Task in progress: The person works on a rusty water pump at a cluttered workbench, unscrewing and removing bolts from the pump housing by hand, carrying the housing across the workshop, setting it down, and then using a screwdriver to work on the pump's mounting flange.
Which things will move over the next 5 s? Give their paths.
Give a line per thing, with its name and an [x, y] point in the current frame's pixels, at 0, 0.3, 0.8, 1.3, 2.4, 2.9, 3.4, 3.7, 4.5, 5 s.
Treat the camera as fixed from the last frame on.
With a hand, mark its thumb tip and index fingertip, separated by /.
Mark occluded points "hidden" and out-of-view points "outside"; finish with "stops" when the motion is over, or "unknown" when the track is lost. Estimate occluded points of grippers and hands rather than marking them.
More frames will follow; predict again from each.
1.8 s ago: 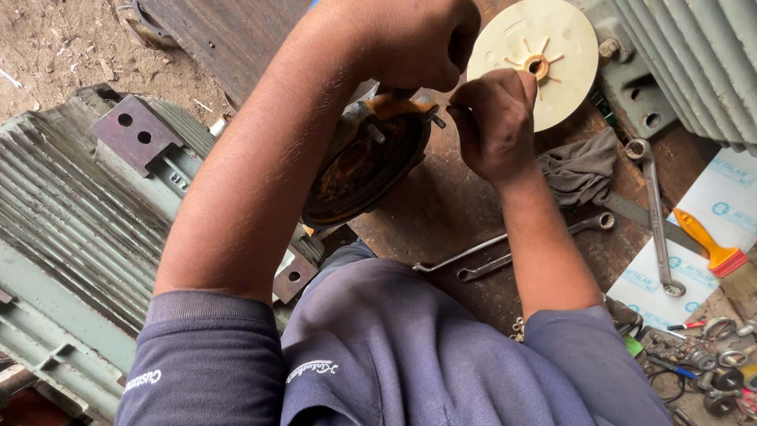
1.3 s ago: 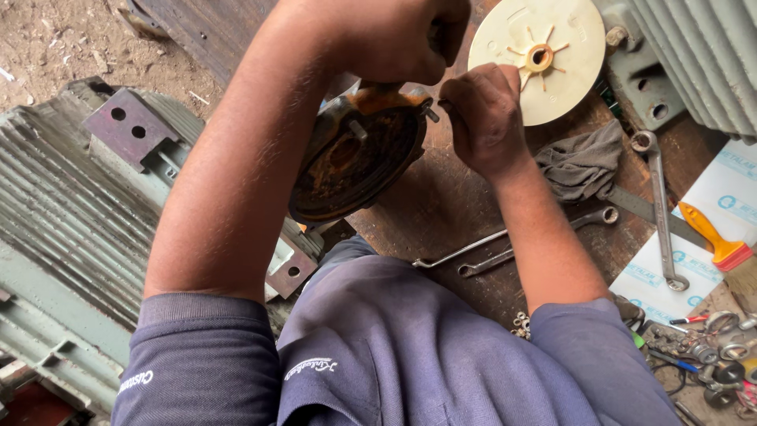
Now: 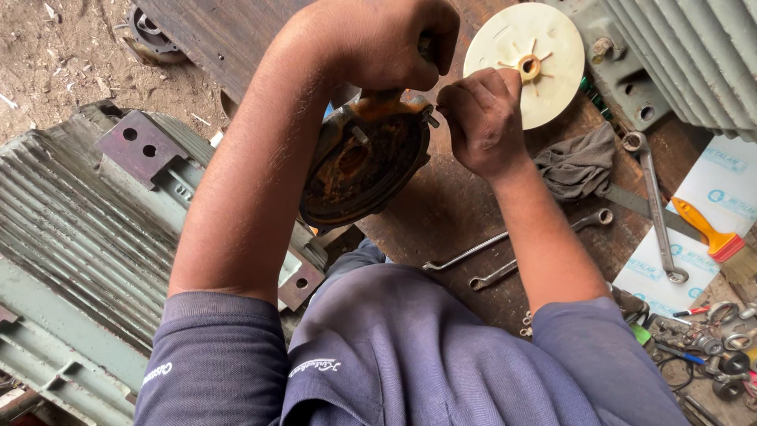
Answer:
rusty pump housing with blue pipe: [362, 160] [362, 161] [361, 160] [362, 161] [362, 160] [361, 160] [362, 161] [361, 159] [348, 174] [350, 172]
left hand: [421, 80]/[435, 56] [421, 80]/[435, 55] [424, 82]/[438, 55] [424, 80]/[437, 59] [426, 77]/[443, 54] [421, 78]/[439, 56] [422, 75]/[439, 54] [423, 78]/[438, 57] [377, 97]/[392, 74] [375, 94]/[390, 73]
right hand: [443, 105]/[442, 101] [447, 108]/[443, 101] [448, 106]/[443, 103] [455, 108]/[452, 104] [448, 105]/[444, 101] [450, 108]/[443, 106] [443, 109]/[442, 110] [444, 110]/[442, 108] [419, 121]/[430, 117] [418, 123]/[426, 117]

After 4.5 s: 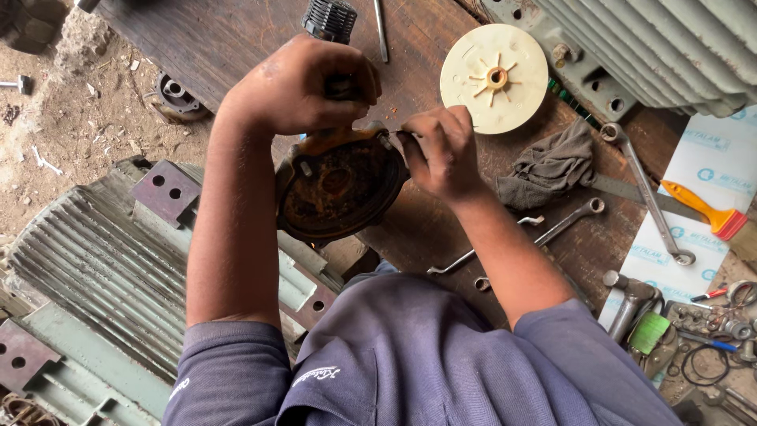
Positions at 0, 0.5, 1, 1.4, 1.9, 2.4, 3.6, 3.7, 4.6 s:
left hand: [359, 113]/[369, 93] [356, 111]/[367, 92] [352, 117]/[359, 98] [348, 123]/[352, 100] [347, 123]/[355, 99] [347, 120]/[354, 100] [356, 115]/[365, 96] [361, 112]/[370, 93] [359, 103]/[366, 87]
right hand: [401, 133]/[409, 127] [402, 135]/[406, 127] [402, 140]/[402, 130] [395, 148]/[399, 134] [395, 142]/[399, 129] [394, 142]/[401, 132] [404, 140]/[408, 130] [404, 143]/[409, 134] [397, 138]/[405, 136]

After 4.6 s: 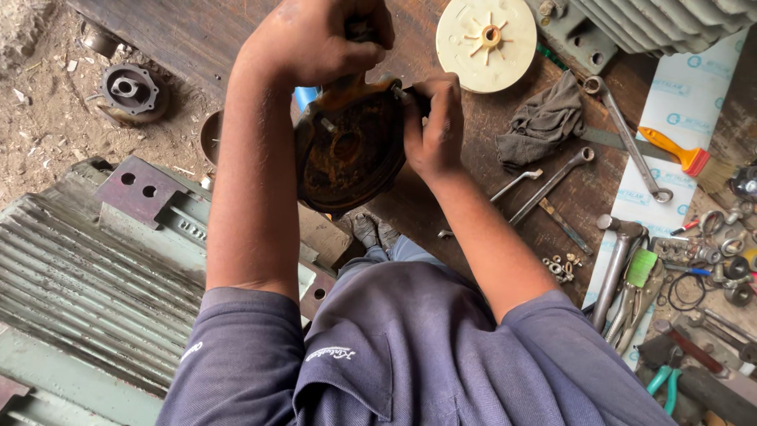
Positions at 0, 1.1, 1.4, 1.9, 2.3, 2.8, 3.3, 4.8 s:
rusty pump housing with blue pipe: [349, 146] [372, 114] [372, 107] [373, 107] [374, 109] [374, 110] [373, 113] [363, 137]
small dark piece of sandpaper: hidden [403, 57] [402, 49] [406, 45] [404, 47] [404, 47] [407, 50] [398, 93]
left hand: [374, 55]/[379, 39] [348, 1]/outside outside outside outside outside outside [322, 66]/[321, 52]
right hand: [408, 94]/[417, 90] [393, 56]/[410, 56] [393, 52]/[408, 47] [397, 48]/[412, 46] [391, 45]/[411, 46] [393, 42]/[409, 44] [399, 52]/[414, 50] [388, 88]/[402, 83]

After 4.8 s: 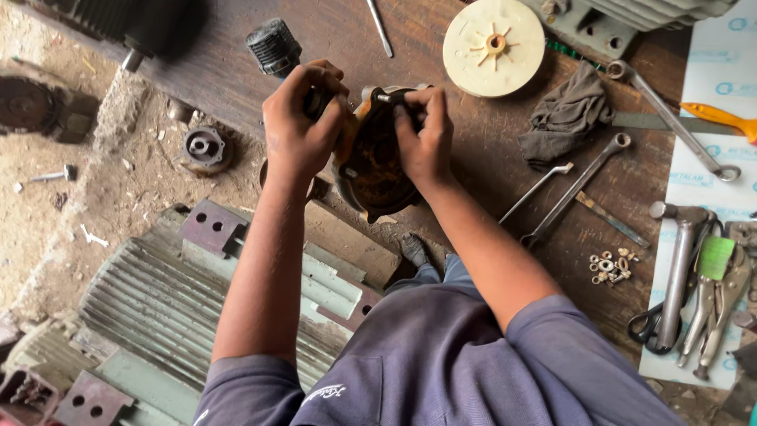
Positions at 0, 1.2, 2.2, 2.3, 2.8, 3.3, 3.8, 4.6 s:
small dark piece of sandpaper: [409, 110] [384, 141] [391, 124] [392, 121] [398, 115] stops
left hand: [333, 97]/[331, 85] [301, 147]/[287, 142] [316, 127]/[307, 118] [318, 123]/[309, 115] [323, 116]/[313, 109] stops
right hand: [400, 107]/[411, 100] [373, 140]/[384, 130] [385, 126]/[398, 119] [389, 124]/[400, 118] [391, 117]/[404, 112] [394, 118]/[407, 113] [393, 113]/[405, 109] [393, 120]/[404, 114]

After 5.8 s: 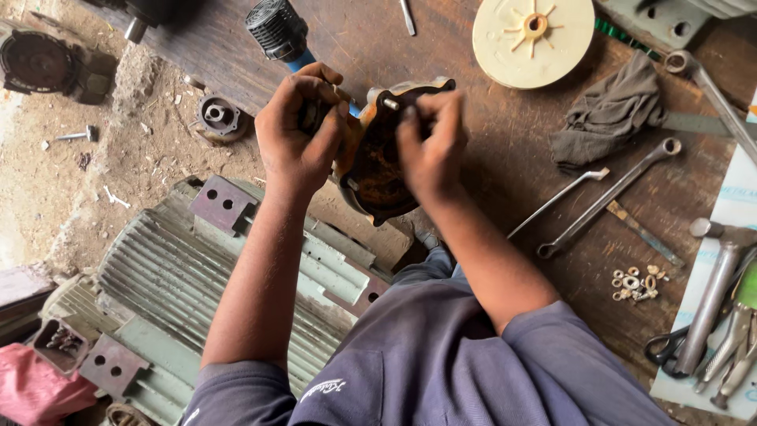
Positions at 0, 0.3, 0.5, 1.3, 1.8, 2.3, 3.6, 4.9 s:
rusty pump housing with blue pipe: [388, 151] [382, 153] [386, 156] [377, 155] [378, 149] [403, 139] [431, 163] [433, 166]
small dark piece of sandpaper: [415, 114] [392, 126] [415, 130] [410, 117] [421, 132] [402, 147] [455, 232] [446, 244]
left hand: [336, 106]/[328, 99] [339, 102]/[328, 94] [337, 100]/[326, 86] [358, 65]/[350, 58] [340, 156]/[318, 126] [365, 190]/[340, 164] [402, 229]/[459, 244] [407, 235]/[455, 241]
right hand: [413, 111]/[424, 110] [391, 129]/[404, 119] [413, 133]/[424, 124] [408, 114]/[405, 95] [424, 145]/[434, 126] [404, 161]/[410, 148] [443, 231]/[453, 225] [435, 241]/[445, 240]

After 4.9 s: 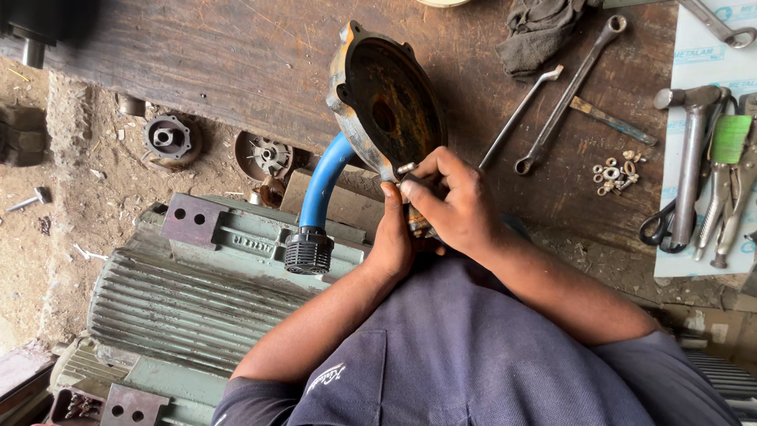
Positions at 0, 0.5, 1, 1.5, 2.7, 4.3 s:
rusty pump housing with blue pipe: [388, 111] [382, 105] [363, 83] [317, 61] [298, 30] hidden
small dark piece of sandpaper: [420, 181] [451, 145] [497, 133] [526, 121] [674, 22] hidden
left hand: [381, 187]/[433, 183] [372, 168]/[442, 174] [351, 143]/[374, 138] [216, 54]/[219, 73] outside unknown
right hand: [409, 182]/[419, 178] [453, 153]/[453, 140] [496, 142]/[499, 127] [526, 129]/[529, 109] [656, 43]/[690, 2] [668, 411]/[676, 415]

